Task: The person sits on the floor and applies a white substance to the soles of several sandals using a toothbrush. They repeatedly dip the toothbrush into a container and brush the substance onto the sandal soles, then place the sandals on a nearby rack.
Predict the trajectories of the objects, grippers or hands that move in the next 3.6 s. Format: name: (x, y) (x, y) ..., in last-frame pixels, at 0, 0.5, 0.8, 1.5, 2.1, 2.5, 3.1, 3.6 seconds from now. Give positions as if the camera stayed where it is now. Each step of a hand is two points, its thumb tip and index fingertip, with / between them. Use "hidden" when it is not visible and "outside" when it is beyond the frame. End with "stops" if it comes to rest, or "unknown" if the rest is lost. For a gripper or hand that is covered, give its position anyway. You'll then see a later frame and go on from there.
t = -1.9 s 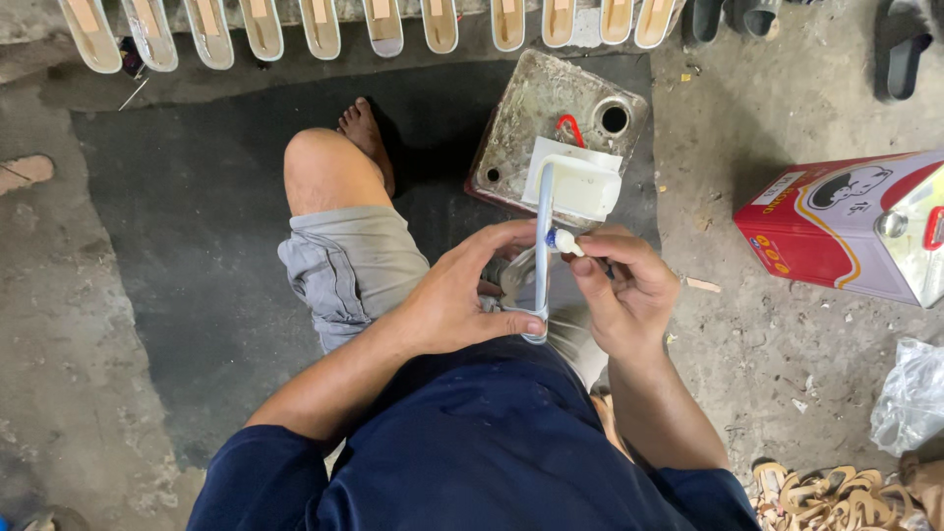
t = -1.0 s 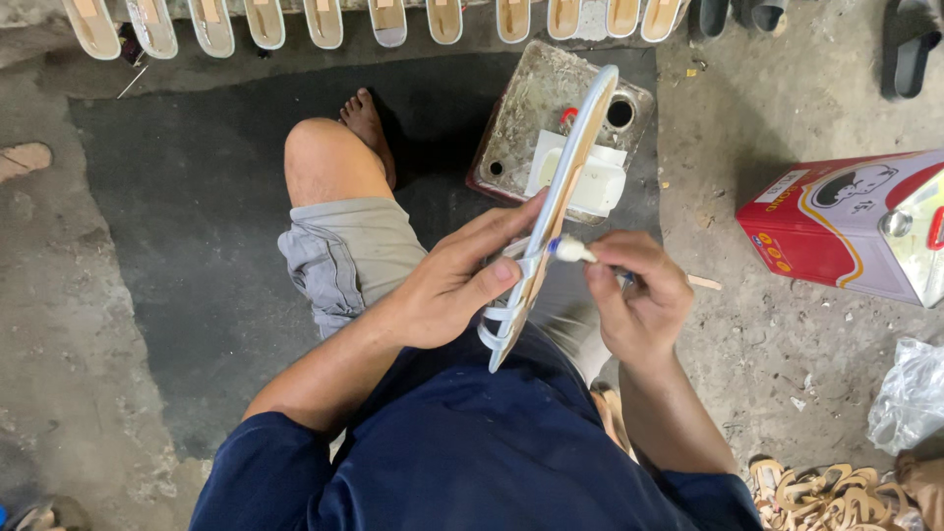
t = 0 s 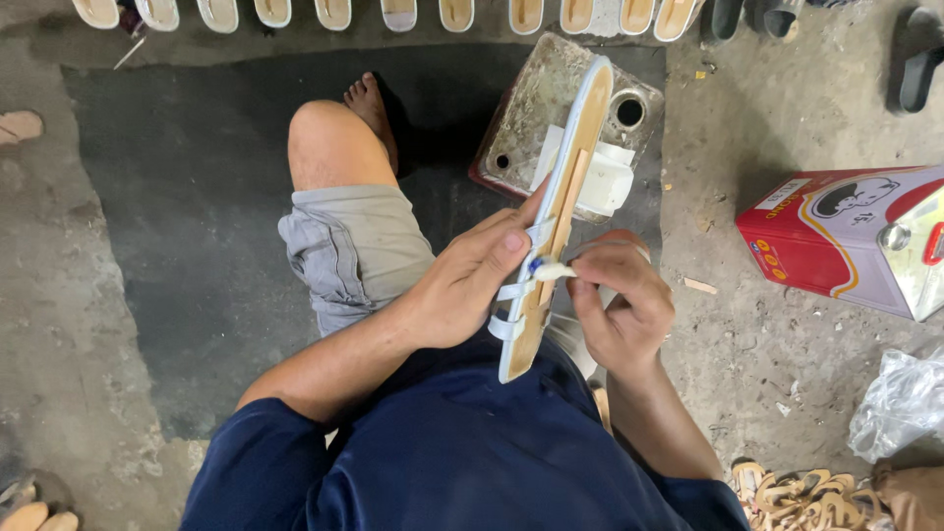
white and blue toothbrush: (578, 271) (630, 185) (646, 180) (584, 261) (588, 264) (580, 284) (630, 157) (579, 79)
pale blue strappy sandal with tan sole: (553, 221) (507, 213) (489, 202) (536, 208) (545, 215) (545, 202) (488, 222) (495, 171)
left hand: (521, 235)/(549, 179) (483, 206)/(502, 227) (467, 217)/(486, 210) (520, 274)/(524, 252) (521, 281)/(528, 259) (515, 259)/(524, 240) (540, 278)/(538, 205) (435, 264)/(394, 200)
right hand: (573, 269)/(580, 266) (629, 209)/(628, 197) (615, 180)/(613, 174) (578, 270)/(582, 257) (588, 267)/(589, 255) (579, 289)/(582, 282) (599, 239)/(585, 187) (539, 158)/(528, 113)

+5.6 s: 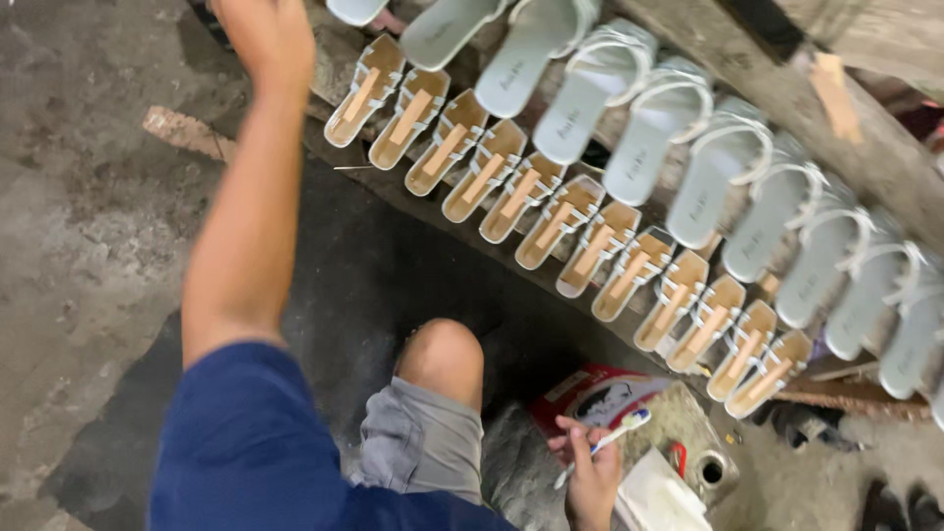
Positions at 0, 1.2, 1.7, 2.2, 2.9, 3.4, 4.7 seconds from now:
white and blue toothbrush: (602, 444) (705, 498) outside outside outside outside outside
pale blue strappy sandal with tan sole: hidden (616, 501) (654, 500) (694, 528) outside outside outside
right hand: (580, 426)/(585, 431) (691, 498)/(688, 482) outside outside outside outside outside

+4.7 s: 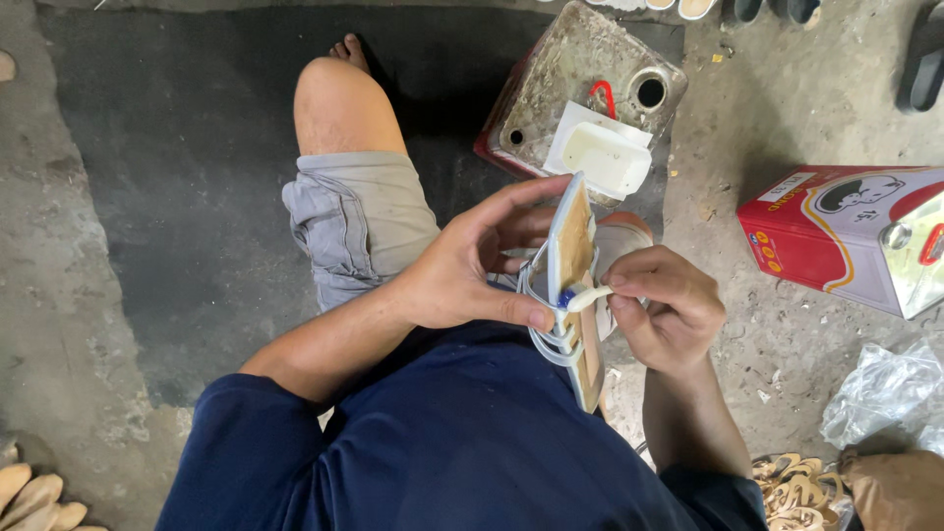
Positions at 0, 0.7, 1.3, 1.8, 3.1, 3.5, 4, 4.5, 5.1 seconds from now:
white and blue toothbrush: (609, 291) (603, 268) (607, 270) (564, 259) (591, 253) (589, 271) (595, 264) (596, 282) (591, 286)
pale blue strappy sandal with tan sole: (572, 292) (553, 288) (552, 282) (513, 290) (554, 275) (549, 274) (550, 275) (557, 277) (557, 263)
left hand: (540, 324)/(563, 184) (530, 235)/(554, 158) (538, 233)/(559, 154) (473, 222)/(525, 180) (529, 237)/(537, 192) (525, 232)/(533, 189) (530, 242)/(536, 192) (539, 308)/(554, 194) (539, 287)/(537, 176)
right hand: (611, 288)/(618, 279) (603, 266)/(611, 259) (607, 271)/(616, 265) (581, 263)/(584, 254) (590, 261)/(595, 248) (592, 272)/(597, 263) (596, 266)/(603, 259) (597, 285)/(605, 276) (593, 290)/(599, 281)

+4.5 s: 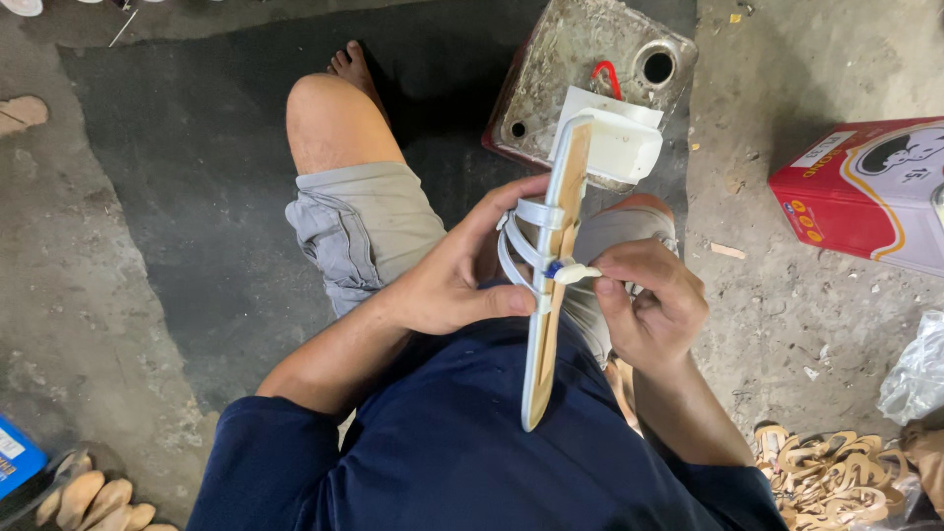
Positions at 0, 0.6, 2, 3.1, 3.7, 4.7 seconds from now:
white and blue toothbrush: (599, 271) (594, 276) (571, 294) (587, 253) (584, 285) (744, 246)
pale blue strappy sandal with tan sole: (552, 271) (552, 256) (504, 218) (538, 222) (524, 198) (574, 190)
left hand: (531, 308)/(547, 180) (530, 285)/(528, 162) (461, 199)/(491, 143) (516, 214)/(499, 131) (499, 190)/(477, 111) (540, 230)/(535, 155)
right hand: (600, 274)/(608, 265) (596, 279)/(602, 270) (590, 287)/(591, 275) (584, 259)/(585, 246) (589, 290)/(592, 278) (658, 226)/(681, 215)

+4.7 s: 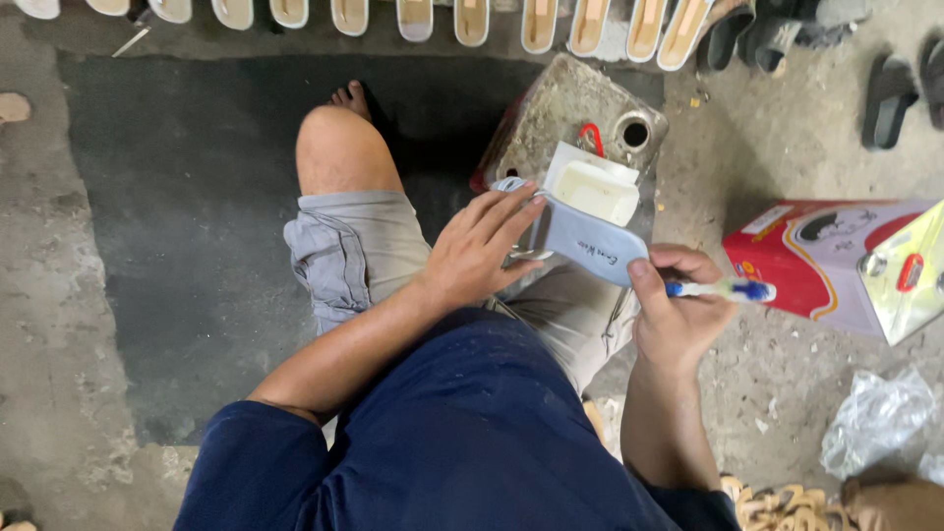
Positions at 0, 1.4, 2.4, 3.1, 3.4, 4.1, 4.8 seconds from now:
white and blue toothbrush: (711, 289) (569, 277) (587, 303) (627, 247) (656, 239) (639, 259) (607, 284)
pale blue strappy sandal with tan sole: (568, 232) (537, 259) (539, 247) (536, 240) (557, 279) (572, 273) (583, 261)
left hand: (534, 266)/(537, 198) (536, 270)/(526, 259) (523, 274)/(528, 213) (517, 250)/(532, 215) (536, 290)/(558, 248) (555, 283)/(577, 238) (559, 269)/(581, 221)
right hand: (639, 268)/(658, 260) (566, 289)/(570, 273) (574, 308)/(580, 293) (629, 258)/(635, 244) (656, 250)/(662, 237) (638, 262)/(649, 255) (607, 285)/(617, 284)

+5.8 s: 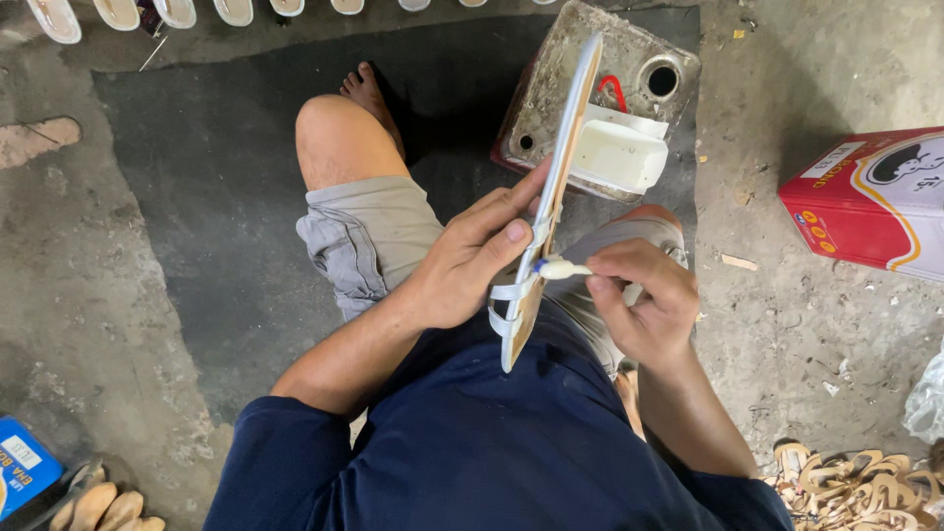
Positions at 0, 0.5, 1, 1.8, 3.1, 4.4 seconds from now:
white and blue toothbrush: (590, 270) (618, 297) (685, 166) (598, 257) (691, 289) (519, 82)
pale blue strappy sandal with tan sole: (550, 207) (545, 198) (507, 183) (549, 191) (513, 161) (349, 205)
left hand: (527, 225)/(546, 160) (517, 221)/(530, 165) (473, 201)/(501, 202) (527, 280)/(536, 251) (508, 249)/(519, 232) (390, 296)/(342, 291)
right hand: (591, 273)/(595, 265) (621, 291)/(617, 282) (647, 169)/(647, 161) (600, 263)/(604, 252) (664, 282)/(639, 277) (410, 161)/(460, 129)

